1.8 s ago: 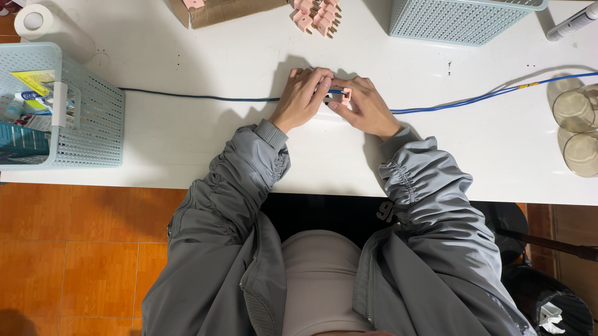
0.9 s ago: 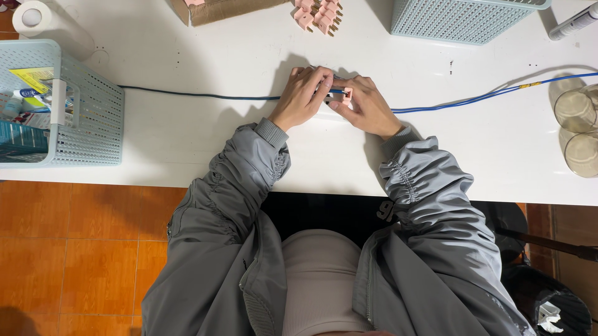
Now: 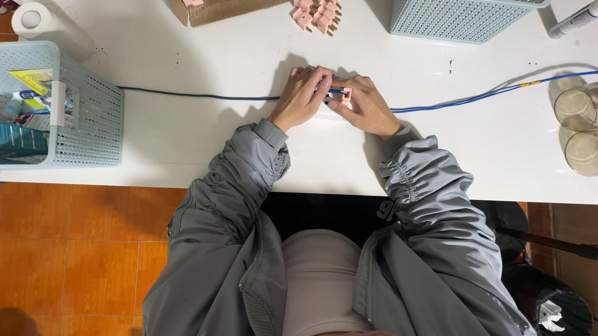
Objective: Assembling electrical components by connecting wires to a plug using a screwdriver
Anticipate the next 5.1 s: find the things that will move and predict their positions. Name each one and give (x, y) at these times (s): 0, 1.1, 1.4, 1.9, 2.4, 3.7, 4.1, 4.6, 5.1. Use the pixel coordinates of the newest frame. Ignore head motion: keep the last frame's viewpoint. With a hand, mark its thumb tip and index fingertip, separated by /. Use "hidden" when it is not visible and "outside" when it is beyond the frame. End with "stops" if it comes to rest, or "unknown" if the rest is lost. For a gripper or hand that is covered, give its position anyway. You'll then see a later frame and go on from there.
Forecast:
pink plug with blue cable: (346, 95) (346, 95) (348, 93) (350, 90) (339, 92) (300, 59) (305, 61) (332, 83) (325, 92)
white socket box with blue wires: (327, 103) (327, 103) (326, 100) (327, 98) (327, 96) (371, 42) stops
small clear-handled screwdriver: hidden (332, 75) (328, 74) (335, 76) (331, 72) (338, 78) (350, 67) (361, 92) (333, 108)
left hand: (329, 82)/(331, 82) (330, 83)/(330, 78) (335, 114)/(333, 78) (334, 116)/(330, 84) (318, 88)/(317, 89) (293, 58)/(289, 67) (295, 60)/(295, 65) (319, 78)/(321, 82) (322, 94)/(319, 87)
right hand: (330, 104)/(329, 83) (331, 104)/(329, 82) (334, 102)/(339, 90) (337, 96)/(341, 88) (326, 109)/(338, 59) (350, 82)/(353, 78) (354, 75)/(347, 74) (325, 85)/(329, 91) (322, 100)/(323, 86)

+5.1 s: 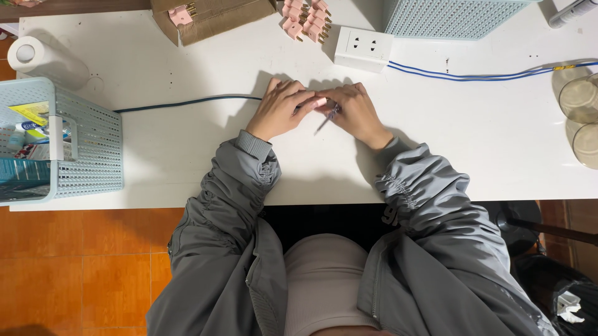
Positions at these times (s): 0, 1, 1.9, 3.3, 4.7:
small clear-handled screwdriver: (329, 117) (348, 81) (325, 84) (326, 94) (327, 92)
left hand: (317, 104)/(313, 96) (321, 105)/(325, 95) (319, 110)/(317, 99) (328, 119)/(320, 107) (328, 116)/(319, 108)
right hand: (317, 110)/(317, 95) (349, 83)/(351, 74) (312, 91)/(318, 74) (322, 97)/(320, 79) (322, 97)/(319, 77)

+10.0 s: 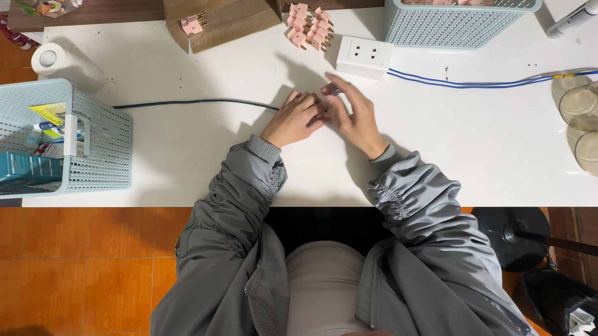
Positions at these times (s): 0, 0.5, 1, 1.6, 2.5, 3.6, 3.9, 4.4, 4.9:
pink plug with blue cable: (323, 111) (319, 102) (315, 103) (282, 82) (285, 84) (310, 99) (321, 111) (324, 116) (324, 116)
small clear-handled screwdriver: (335, 92) (373, 80) (358, 107) (351, 122) (347, 119) (344, 110) (341, 114) (343, 117) (363, 101)
pink plug cover: hidden hidden hidden hidden hidden hidden hidden (325, 114) (340, 95)
tiny metal screw: hidden (322, 112) (322, 112) (322, 112) (314, 107) (311, 99) (310, 97) hidden hidden
left hand: (327, 120)/(323, 112) (315, 102)/(317, 103) (311, 101)/(319, 93) (274, 72)/(282, 68) (270, 77)/(270, 85) (303, 89)/(308, 89) (318, 99)/(321, 95) (320, 119)/(324, 102) (327, 123)/(329, 104)
right hand: (330, 96)/(328, 73) (361, 80)/(366, 59) (352, 105)/(340, 98) (332, 121)/(325, 115) (332, 113)/(324, 110) (319, 115)/(324, 94) (320, 121)/(325, 103) (326, 124)/(330, 111) (338, 105)/(348, 95)

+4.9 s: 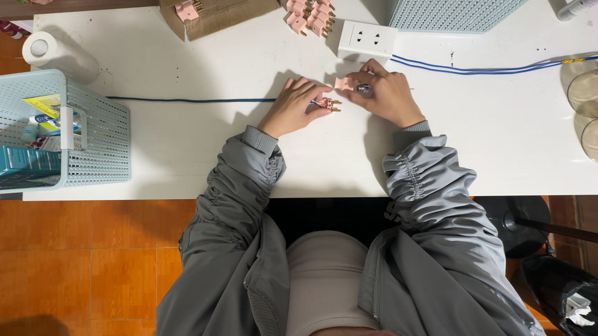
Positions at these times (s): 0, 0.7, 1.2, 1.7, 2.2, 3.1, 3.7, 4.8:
small clear-handled screwdriver: (366, 89) (359, 74) (363, 70) (343, 87) (346, 87) (340, 84) (339, 85) (360, 83)
left hand: (329, 112)/(331, 92) (329, 110)/(331, 101) (330, 113)/(330, 103) (332, 109)/(327, 102) (332, 112)/(328, 104) (332, 111)/(323, 104) (331, 108)/(324, 103) (297, 86)/(297, 80)
right hand: (341, 94)/(351, 83) (357, 80)/(351, 61) (354, 70)/(365, 54) (353, 76)/(346, 78) (351, 87)/(342, 67) (342, 84)/(337, 66) (341, 87)/(334, 68) (341, 93)/(347, 79)

